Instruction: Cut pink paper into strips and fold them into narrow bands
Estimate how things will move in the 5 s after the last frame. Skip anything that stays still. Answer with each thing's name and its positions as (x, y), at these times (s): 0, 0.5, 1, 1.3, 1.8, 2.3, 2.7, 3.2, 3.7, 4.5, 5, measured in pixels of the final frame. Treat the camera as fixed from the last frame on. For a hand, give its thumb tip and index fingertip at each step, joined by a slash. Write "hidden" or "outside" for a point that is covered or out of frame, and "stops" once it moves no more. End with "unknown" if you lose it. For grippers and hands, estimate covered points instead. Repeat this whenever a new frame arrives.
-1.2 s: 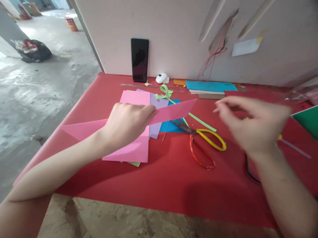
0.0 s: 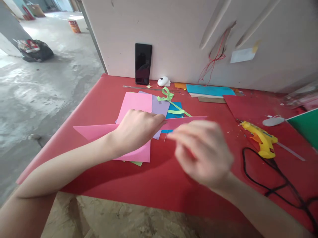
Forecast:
creased pink paper sheet: (139, 128) (140, 137) (138, 135) (135, 133) (143, 142) (134, 128) (146, 130) (167, 136) (180, 130) (181, 131) (183, 122)
left hand: (162, 119)/(154, 125) (165, 132)/(155, 139) (162, 127)/(148, 135) (159, 126)/(147, 134) (161, 136)/(159, 143) (160, 119)/(137, 128) (165, 125)/(149, 134) (165, 131)/(174, 128) (167, 112)/(171, 118) (162, 105)/(167, 108) (171, 118)/(168, 121)
right hand: (173, 141)/(163, 140) (175, 133)/(170, 139) (191, 120)/(186, 128) (195, 119)/(192, 124) (176, 136)/(174, 143) (213, 109)/(213, 113) (195, 119)/(189, 120) (189, 115)/(183, 120) (193, 111)/(188, 102) (194, 108)/(182, 111) (196, 102)/(190, 102)

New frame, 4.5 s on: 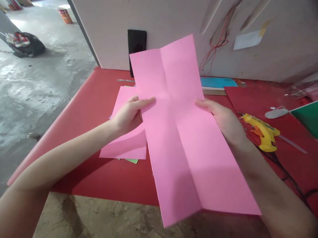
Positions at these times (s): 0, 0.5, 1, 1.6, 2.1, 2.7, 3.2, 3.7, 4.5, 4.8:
creased pink paper sheet: (177, 126) (180, 116) (163, 90) (141, 101) (116, 138) (173, 122) (162, 108) (159, 106) (141, 85) (141, 87)
scissors with red and yellow handles: (193, 134) (193, 134) (193, 134) (193, 134) (193, 134) (193, 134) (193, 134) (198, 137) (205, 143) (203, 156)
left hand: (156, 98)/(162, 101) (166, 113)/(163, 115) (152, 92)/(160, 92) (167, 148)/(140, 158) (157, 144)/(148, 148) (104, 85)/(100, 96) (156, 113)/(154, 119) (146, 103)/(144, 110) (128, 85)/(127, 90) (129, 86)/(125, 91)
right hand: (192, 100)/(179, 105) (194, 94)/(187, 95) (187, 104)/(184, 89) (183, 122)/(190, 135) (176, 143)/(176, 155) (231, 128)/(226, 130) (190, 134)/(192, 141) (197, 142)/(194, 131) (198, 149)/(177, 136) (198, 164)/(172, 149)

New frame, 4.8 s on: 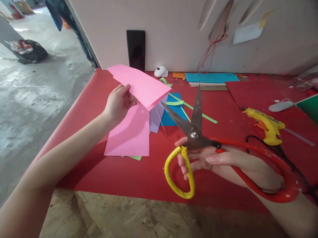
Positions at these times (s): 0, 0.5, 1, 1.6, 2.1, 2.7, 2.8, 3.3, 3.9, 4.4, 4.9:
creased pink paper sheet: (142, 85) (147, 83) (131, 76) (133, 72) (135, 72) (136, 73) (136, 73) (139, 74) (137, 79) (139, 80) (152, 78)
scissors with red and yellow handles: (204, 145) (202, 143) (203, 148) (205, 152) (202, 157) (198, 159) (198, 159) (197, 163) (194, 164) (194, 166) (198, 159)
left hand: (130, 85)/(126, 90) (147, 96)/(150, 93) (169, 121)/(172, 120) (165, 127)/(166, 122) (165, 127)/(161, 126) (164, 127)/(160, 126) (161, 127)/(160, 126) (157, 131)/(161, 123) (156, 140)/(160, 138) (159, 138)/(167, 134) (141, 85)/(153, 85)
right hand: (200, 157)/(175, 144) (196, 155)/(191, 165) (187, 163)/(174, 171) (197, 170)/(174, 171) (190, 165)/(178, 165) (184, 171)/(176, 169) (185, 175)/(174, 167) (197, 189)/(175, 166) (178, 171)/(178, 178) (180, 169)/(179, 178) (183, 164)/(180, 170)

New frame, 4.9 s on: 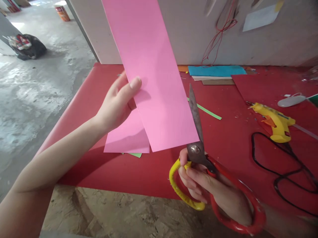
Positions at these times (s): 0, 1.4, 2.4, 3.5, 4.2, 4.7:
creased pink paper sheet: (152, 69) (158, 71) (160, 73) (165, 79) (131, 45) (136, 45)
scissors with red and yellow handles: (201, 159) (203, 155) (204, 160) (207, 164) (201, 151) (199, 126)
left hand: (139, 76)/(153, 77) (160, 101)/(161, 104) (164, 104)/(163, 107) (167, 114)/(171, 114) (138, 72)/(141, 67) (145, 85)/(150, 82)
right hand: (184, 163)/(181, 168) (185, 154)/(191, 152) (184, 162)/(188, 162) (189, 160)/(195, 165) (185, 158)/(195, 153) (196, 128)/(199, 124)

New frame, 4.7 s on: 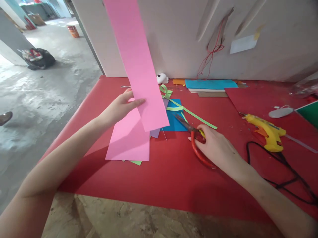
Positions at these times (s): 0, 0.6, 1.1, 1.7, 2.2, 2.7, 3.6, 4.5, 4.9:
creased pink paper sheet: (139, 66) (178, 104) (179, 106) (174, 95) (194, 105) (184, 144) (170, 128) (175, 149) (173, 146)
scissors with red and yellow handles: (196, 135) (213, 140) stops
left hand: (146, 98)/(150, 95) (168, 139)/(180, 139) (163, 116)/(155, 132) (137, 117)/(174, 120) (168, 126)/(162, 134) (165, 148)/(160, 155) (150, 128)/(143, 139) (161, 148)/(152, 159) (166, 150)/(149, 158)
right hand: (193, 136)/(196, 133) (182, 133)/(169, 130) (186, 125)/(192, 119) (174, 134)/(168, 134) (172, 168)/(184, 179) (180, 148)/(172, 156) (221, 114)/(212, 122) (174, 146)/(171, 153) (182, 142)/(179, 153)

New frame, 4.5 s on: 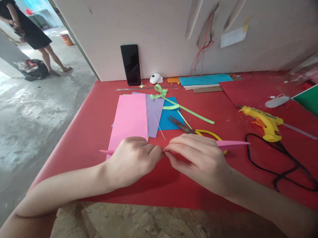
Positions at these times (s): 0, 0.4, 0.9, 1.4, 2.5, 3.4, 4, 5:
creased pink paper sheet: (171, 147) (169, 145) (169, 140) (169, 146) (152, 148) (154, 148) (156, 142) (137, 137)
left hand: (158, 148)/(150, 160) (163, 149)/(147, 159) (160, 145)/(150, 149) (158, 147)/(159, 156) (155, 145)/(154, 156) (157, 148)/(158, 154) (160, 139)/(159, 146) (149, 131)/(147, 140)
right hand: (170, 145)/(167, 152) (177, 140)/(175, 151) (180, 136)/(179, 143) (172, 144)/(169, 151) (169, 142)/(168, 148) (172, 144)/(172, 153) (178, 136)/(176, 143) (237, 90)/(227, 96)

